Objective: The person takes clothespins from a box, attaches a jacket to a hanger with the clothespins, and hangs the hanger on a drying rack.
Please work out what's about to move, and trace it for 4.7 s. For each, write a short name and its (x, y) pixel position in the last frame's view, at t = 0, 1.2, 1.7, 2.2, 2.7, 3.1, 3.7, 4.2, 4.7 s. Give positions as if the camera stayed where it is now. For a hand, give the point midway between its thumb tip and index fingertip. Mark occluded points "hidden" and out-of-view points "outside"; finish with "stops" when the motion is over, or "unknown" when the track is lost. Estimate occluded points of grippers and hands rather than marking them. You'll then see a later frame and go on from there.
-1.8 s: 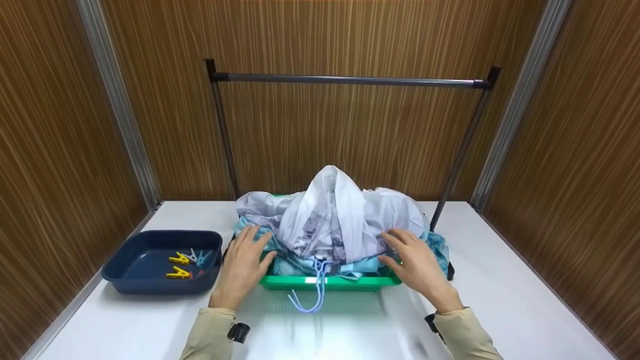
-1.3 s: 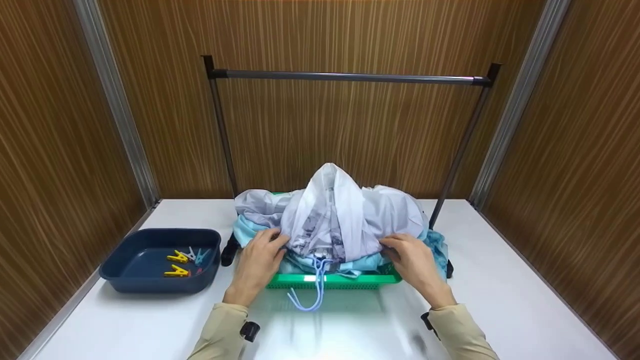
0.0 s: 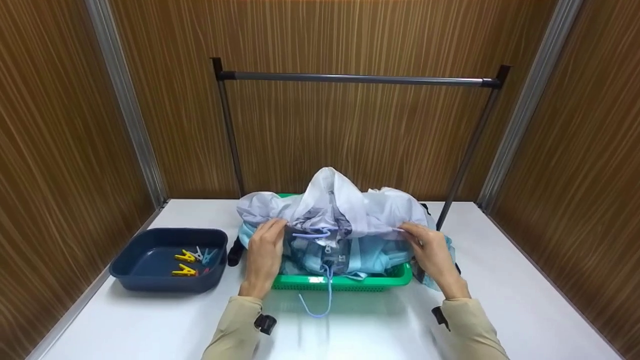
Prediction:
lavender and white jacket: (335, 210) (337, 201) (343, 189) (344, 189) (342, 190) stops
pale blue hanger: (326, 232) (345, 173) (356, 159) (357, 158) (353, 160) (351, 160) (348, 163) stops
left hand: (293, 223) (295, 248) (296, 247) (296, 246) (296, 241) (295, 236) (279, 231) (251, 233) (222, 241)
right hand: (406, 229) (424, 218) (435, 206) stops

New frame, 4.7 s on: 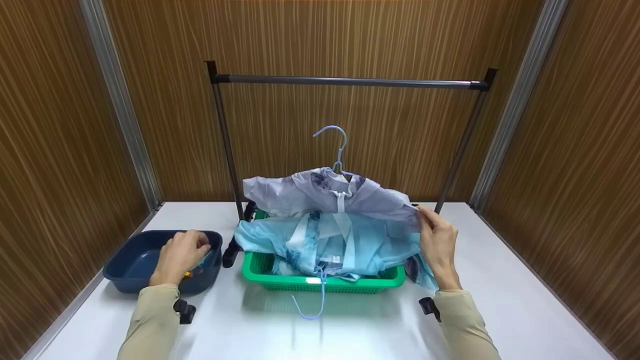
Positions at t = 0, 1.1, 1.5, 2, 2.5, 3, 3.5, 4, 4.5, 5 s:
light blue clothespin: (205, 258) (205, 258) (206, 254) (201, 242) (195, 228) (203, 214) (223, 207) (251, 197) (281, 192) (311, 201)
left hand: (215, 243) (207, 254) (208, 256) (209, 255) (205, 222) (210, 208) (232, 201) (259, 194) (288, 187) (317, 198)

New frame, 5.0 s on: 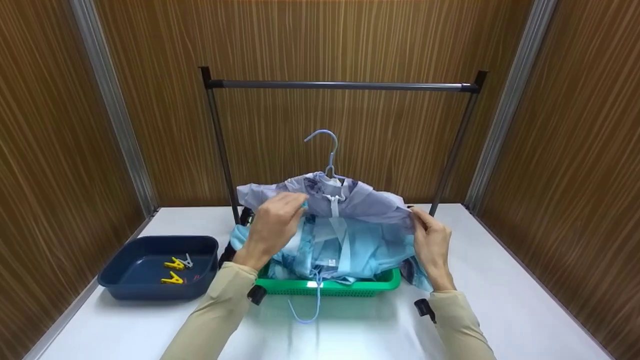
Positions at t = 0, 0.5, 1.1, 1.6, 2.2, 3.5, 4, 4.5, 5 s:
lavender and white jacket: (327, 200) (334, 203) (343, 202) (304, 201) (307, 200) (338, 199) stops
light blue clothespin: (305, 204) (327, 198) (343, 188) hidden hidden (379, 184) stops
left hand: (312, 201) (332, 194) (347, 185) (372, 188) (368, 193) (339, 197) (305, 207) (273, 219) (249, 225)

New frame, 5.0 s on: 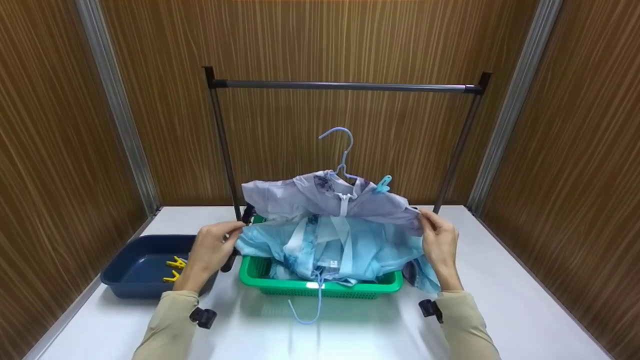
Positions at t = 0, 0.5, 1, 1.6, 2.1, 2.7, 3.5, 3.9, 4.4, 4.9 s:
yellow clothespin: (177, 263) hidden hidden hidden hidden hidden (193, 236) (206, 217) (232, 201) (257, 183)
left hand: (250, 226) (225, 226) (205, 240) (185, 263) (185, 264) (187, 261) (201, 232) (212, 212) (236, 197) (257, 183)

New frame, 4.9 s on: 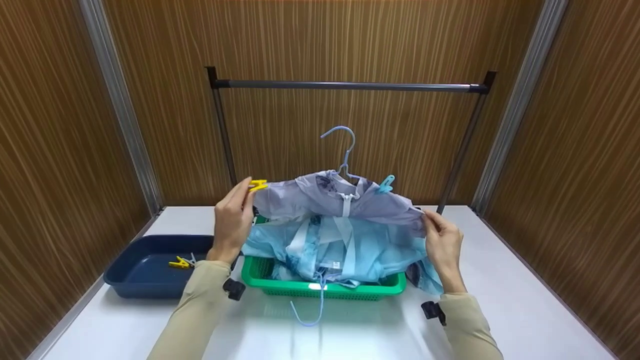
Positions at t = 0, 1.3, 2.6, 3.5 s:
yellow clothespin: (258, 185) (294, 182) (291, 174) (290, 174)
left hand: (259, 184) (298, 177) (283, 185) (283, 184)
right hand: (427, 211) (427, 211) (421, 209) (411, 203)

